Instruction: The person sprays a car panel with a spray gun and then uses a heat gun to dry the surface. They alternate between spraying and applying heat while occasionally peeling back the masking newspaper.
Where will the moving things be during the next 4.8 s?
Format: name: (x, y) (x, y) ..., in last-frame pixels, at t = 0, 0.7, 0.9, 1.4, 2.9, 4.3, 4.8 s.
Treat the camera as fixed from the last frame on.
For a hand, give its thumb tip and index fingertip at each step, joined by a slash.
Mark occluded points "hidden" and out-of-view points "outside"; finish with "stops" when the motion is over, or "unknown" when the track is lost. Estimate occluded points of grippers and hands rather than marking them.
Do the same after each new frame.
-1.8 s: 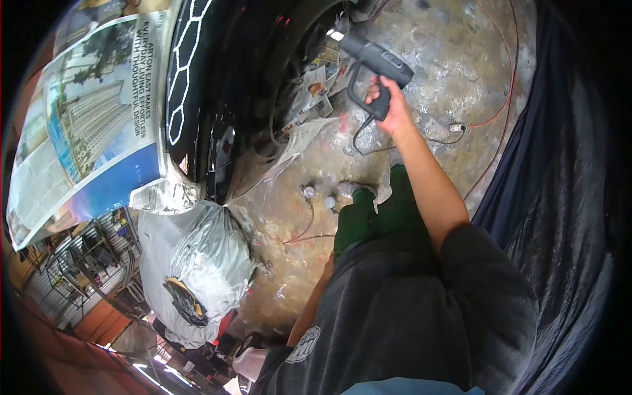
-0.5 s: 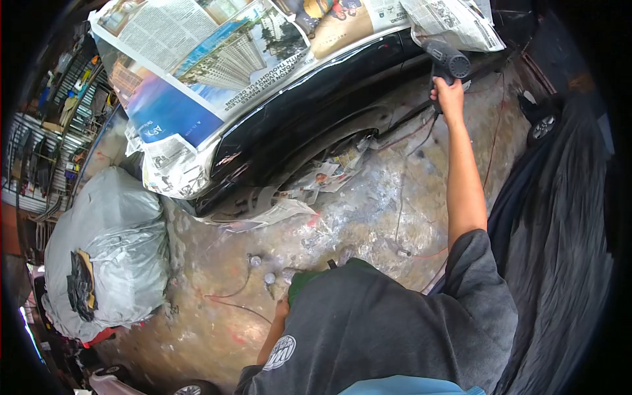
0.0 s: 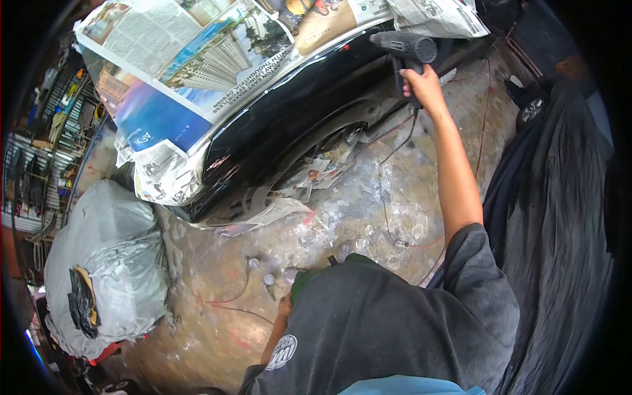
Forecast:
dark grey heat gun: (407, 47) (300, 104) (269, 130) (204, 224) (157, 258) (257, 257) (262, 250)
left hand: (290, 292)/(292, 292) (292, 292)/(292, 294) (283, 275)/(282, 272) (220, 255)/(213, 239) (166, 264)/(168, 258) (264, 276)/(261, 265) (274, 277)/(269, 266)
right hand: (402, 70)/(409, 69) (311, 135)/(315, 126) (280, 160)/(284, 148) (224, 249)/(219, 228) (330, 307)/(335, 294) (306, 311)/(316, 299) (276, 277)/(277, 264)

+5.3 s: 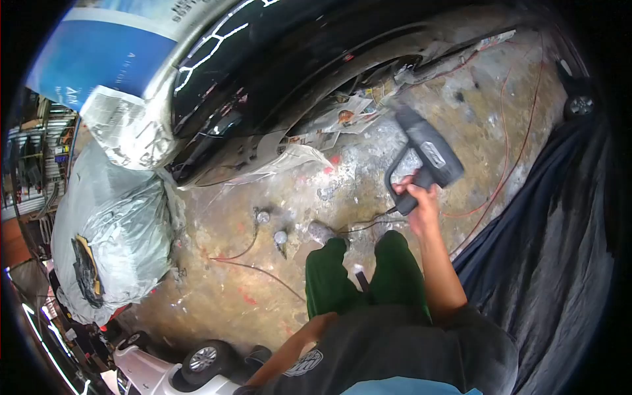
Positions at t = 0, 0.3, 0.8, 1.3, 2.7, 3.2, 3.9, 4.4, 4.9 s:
dark grey heat gun: (431, 151) (391, 155) (346, 159) (446, 144) (444, 126) (451, 112) (466, 109) (465, 117) (409, 147)
left hand: (337, 321)/(340, 320) (326, 236)/(329, 233) (310, 205)/(307, 198) (303, 211)/(296, 204) (306, 216)/(299, 210) (289, 225)/(283, 219) (294, 248)/(289, 246) (290, 241)/(288, 236) (290, 233)/(289, 229)
right hand: (410, 185)/(414, 174) (373, 186)/(373, 175) (350, 185)/(348, 176) (424, 151)/(430, 139) (429, 146)/(430, 130) (444, 121)/(443, 117) (459, 117)/(458, 114) (450, 138)/(452, 121) (403, 173)/(403, 162)

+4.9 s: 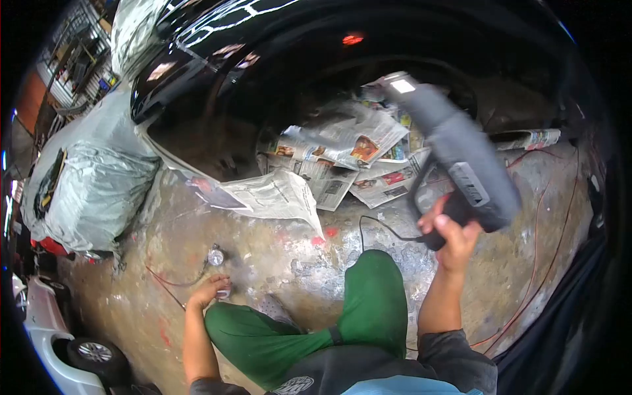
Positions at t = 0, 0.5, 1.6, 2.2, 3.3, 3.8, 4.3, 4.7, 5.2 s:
dark grey heat gun: (462, 163) (415, 187) (501, 186) (508, 214) (374, 223) (230, 262) (171, 265) (171, 273) (210, 273)
paint-stained spray gun with red hose: (214, 257) (214, 257) (210, 260) (278, 257) (343, 234) (343, 234) (343, 234) (343, 230) (394, 224)
left hand: (225, 282)/(228, 278) (218, 286)/(216, 287) (203, 264)/(197, 258) (267, 262)/(267, 241) (329, 274)/(321, 243) (270, 299)/(258, 272) (200, 292)/(189, 268) (198, 303)/(190, 281) (231, 316)/(223, 281)
right hand: (440, 219)/(444, 197) (386, 226)/(397, 206) (478, 214)/(470, 208) (472, 236)/(485, 227) (360, 278)/(366, 251) (323, 228)/(322, 215) (357, 252)/(357, 254) (339, 246)/(345, 245) (381, 238)/(380, 238)

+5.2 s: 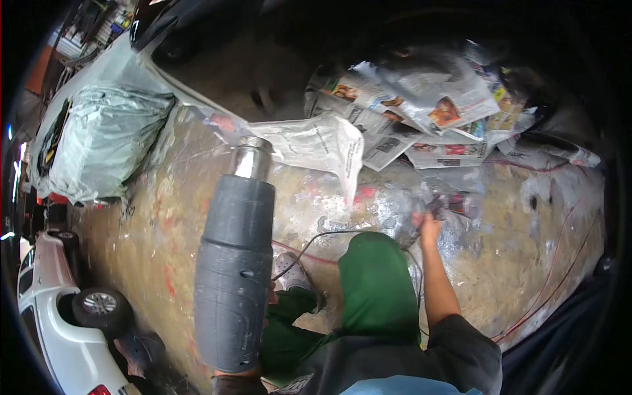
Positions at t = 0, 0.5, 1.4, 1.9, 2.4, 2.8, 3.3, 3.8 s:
dark grey heat gun: (235, 267) (417, 325) (484, 265) (490, 232) (445, 218) (451, 207) (466, 212) (453, 206)
paint-stained spray gun with red hose: (449, 205) (543, 224) (568, 200) (580, 195) hidden hidden (608, 204) (592, 151)
left hand: (265, 327)/(256, 280) (369, 353)/(384, 326) (444, 316)/(461, 264) (457, 300)/(448, 256) (438, 263)/(449, 241) (445, 250)/(456, 231) (446, 224)/(472, 228) (443, 230)/(460, 221)
right hand: (426, 213)/(423, 212) (522, 212)/(526, 200) (548, 213)/(541, 204) (536, 208)/(527, 200) (591, 220)/(576, 193) (590, 220)/(567, 181) (587, 205)/(567, 170) (573, 158)/(547, 129)

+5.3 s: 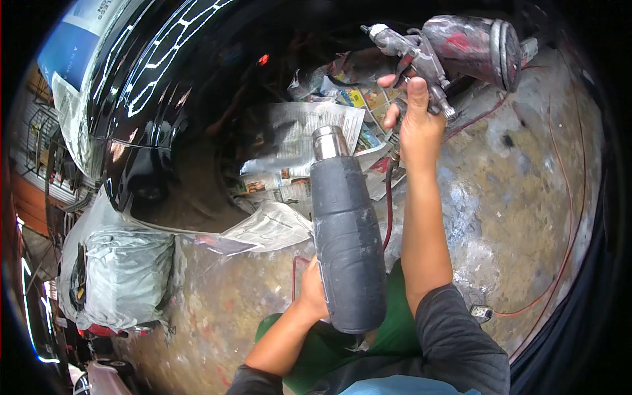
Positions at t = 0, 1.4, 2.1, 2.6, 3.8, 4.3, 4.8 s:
dark grey heat gun: (347, 237) (321, 243) (323, 243) (325, 248) (300, 257) (297, 261) (283, 271)
paint-stained spray gun with red hose: (439, 54) (395, 40) (374, 10) (408, 49) (342, 92) (323, 102) (285, 120)
left hand: (360, 285)/(355, 253) (338, 280)/(332, 251) (337, 274)/(332, 246) (324, 276)/(338, 256) (293, 280)/(323, 264) (296, 288)/(320, 274) (307, 298)/(325, 284)
right hand: (419, 77)/(397, 75) (376, 64)/(357, 66) (349, 39)/(337, 47) (383, 81)/(362, 79) (322, 135)/(317, 119) (298, 151)/(297, 130) (272, 174)/(271, 151)

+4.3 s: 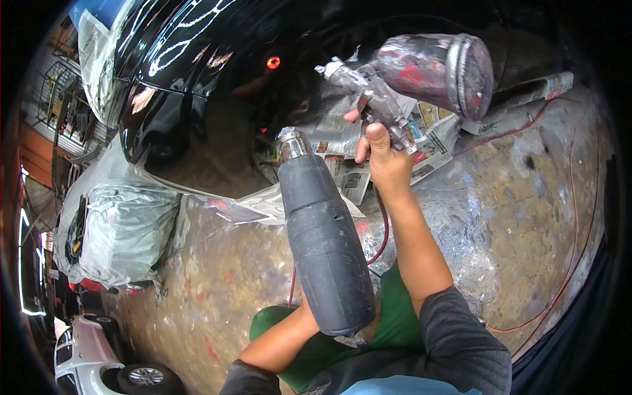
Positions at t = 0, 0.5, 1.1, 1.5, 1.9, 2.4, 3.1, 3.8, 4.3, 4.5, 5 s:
dark grey heat gun: (324, 239) (307, 248) (335, 246) (311, 247) (251, 252) (238, 250) (243, 252) (254, 253) (296, 240) (312, 248) (323, 249)
paint-stained spray gun with red hose: (400, 81) (356, 90) (362, 93) (373, 92) (360, 96) (321, 101) (384, 89) (323, 104) (407, 88) (372, 90) (355, 90)
left hand: (320, 267)/(346, 256) (330, 280)/(348, 268) (359, 289)/(353, 274) (345, 282)/(338, 270) (306, 261)/(289, 248) (289, 256)/(267, 242) (297, 261)/(273, 246) (306, 267)/(284, 252) (340, 282)/(330, 268) (353, 293)/(340, 272) (356, 299)/(353, 282)
right hand: (368, 124)/(362, 102) (336, 141)/(330, 118) (334, 147)/(331, 117) (343, 135)/(341, 113) (328, 146)/(327, 121) (292, 158)/(295, 132) (338, 128)/(341, 104) (291, 155)/(296, 126) (376, 117)/(364, 104) (344, 128)/(337, 114) (321, 141)/(325, 111)

